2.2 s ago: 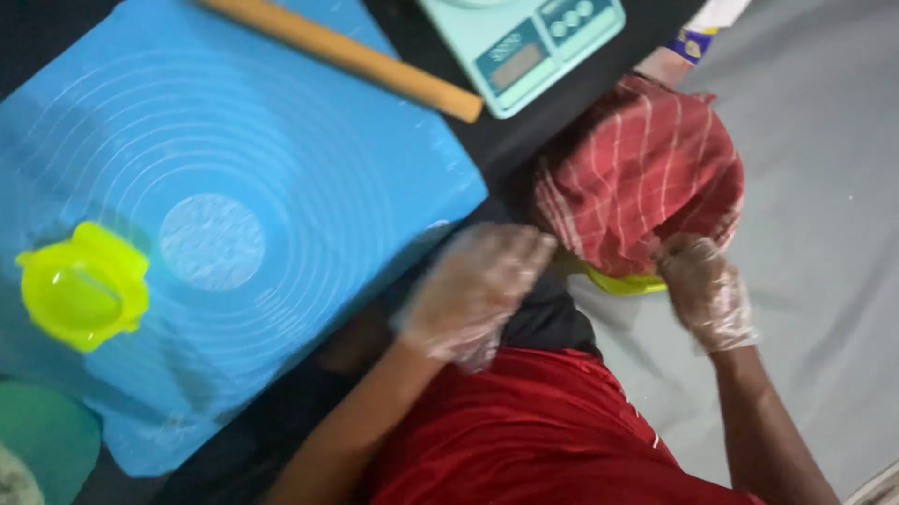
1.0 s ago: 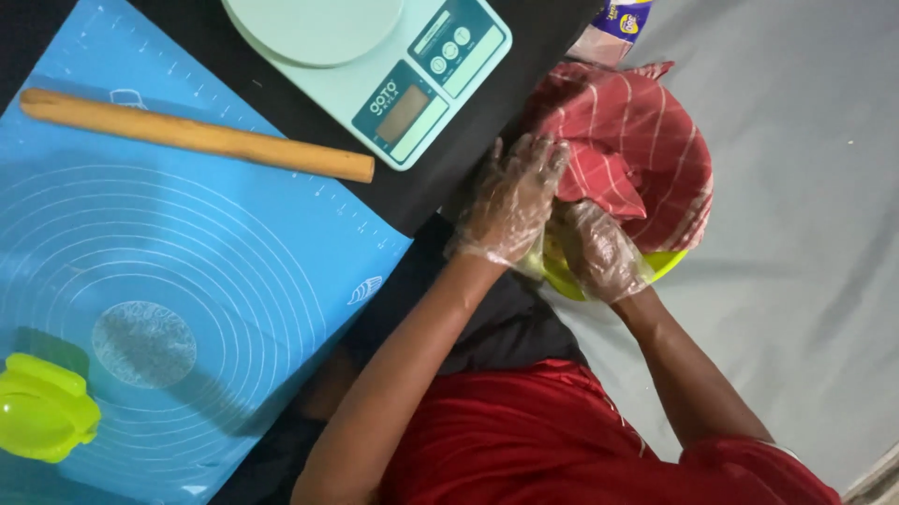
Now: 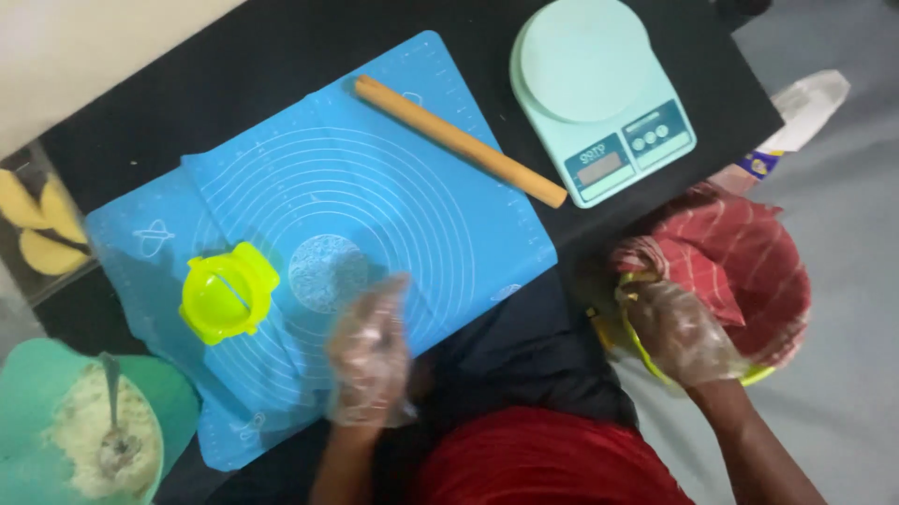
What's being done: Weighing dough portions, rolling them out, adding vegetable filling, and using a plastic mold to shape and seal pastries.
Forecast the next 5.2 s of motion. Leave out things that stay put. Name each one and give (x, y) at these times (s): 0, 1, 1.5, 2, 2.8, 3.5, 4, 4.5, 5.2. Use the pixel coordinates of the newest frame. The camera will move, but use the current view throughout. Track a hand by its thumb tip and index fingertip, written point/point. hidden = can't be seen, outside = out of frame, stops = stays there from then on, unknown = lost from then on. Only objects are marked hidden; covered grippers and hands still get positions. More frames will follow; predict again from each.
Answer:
large lump of yellow dough: hidden hidden (635, 319) (639, 322) (645, 326) (631, 316) (629, 312) (672, 324) (651, 306)
small piece of yellow dough: hidden hidden hidden hidden hidden hidden (664, 364) (763, 236) hidden
left hand: (398, 301)/(404, 277) (613, 343)/(626, 296) (622, 321)/(621, 310) (607, 326)/(608, 303) (627, 332)/(621, 329) (616, 324)/(609, 323) (621, 316)/(611, 322) (641, 345)/(659, 336) (594, 316)/(604, 307)
right hand: (636, 308)/(630, 289) (628, 328)/(632, 311) (616, 327)/(622, 314) (623, 327)/(618, 319) (634, 332)/(648, 311) (628, 342)/(630, 333) (665, 364)/(656, 369) (780, 234)/(756, 222) (659, 172)/(649, 176)

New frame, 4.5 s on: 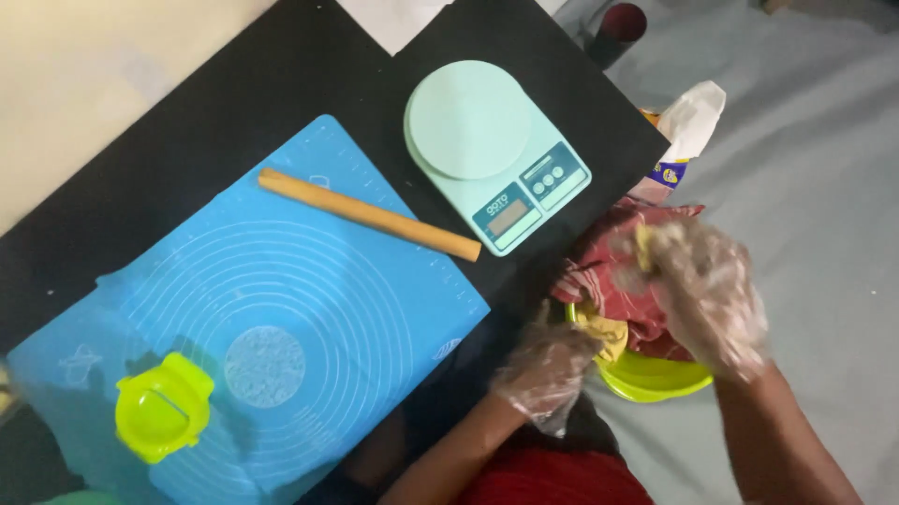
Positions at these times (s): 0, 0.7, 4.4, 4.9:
large lump of yellow dough: (605, 337) (582, 324) (591, 343) (589, 333)
left hand: (586, 362)/(600, 350) (535, 344)/(543, 334) (579, 327)/(571, 317) (567, 353)/(570, 351)
right hand: (654, 245)/(638, 236) (545, 208)/(541, 211) (623, 312)/(623, 327) (529, 101)/(520, 139)

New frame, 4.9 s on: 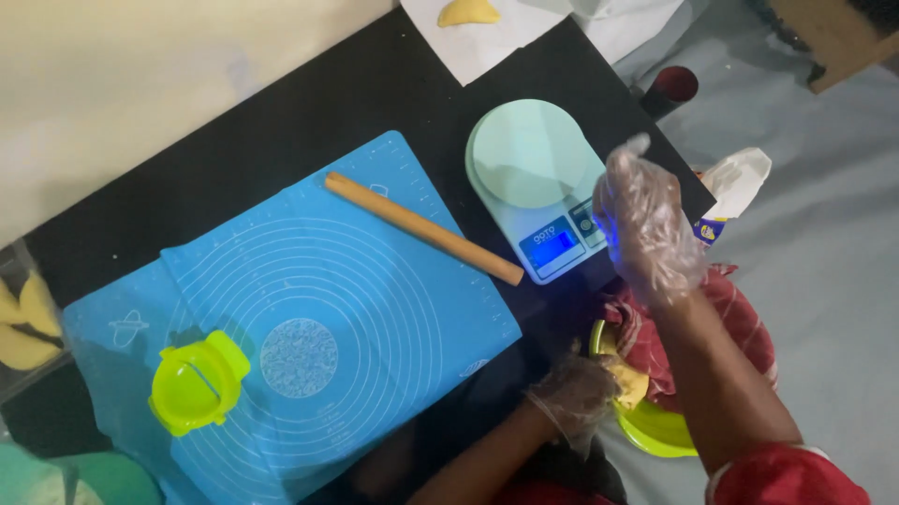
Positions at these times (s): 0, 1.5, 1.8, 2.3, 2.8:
large lump of yellow dough: (627, 382) hidden hidden hidden (645, 409)
left hand: (603, 399)/(605, 397) (603, 410)/(609, 410) (609, 408)/(615, 403) (630, 415)/(618, 416) (640, 405)/(632, 407)
right hand: (615, 170)/(599, 200) (615, 422)/(612, 400) (614, 425)/(604, 407) (635, 434)/(641, 429) (669, 450)/(664, 459)

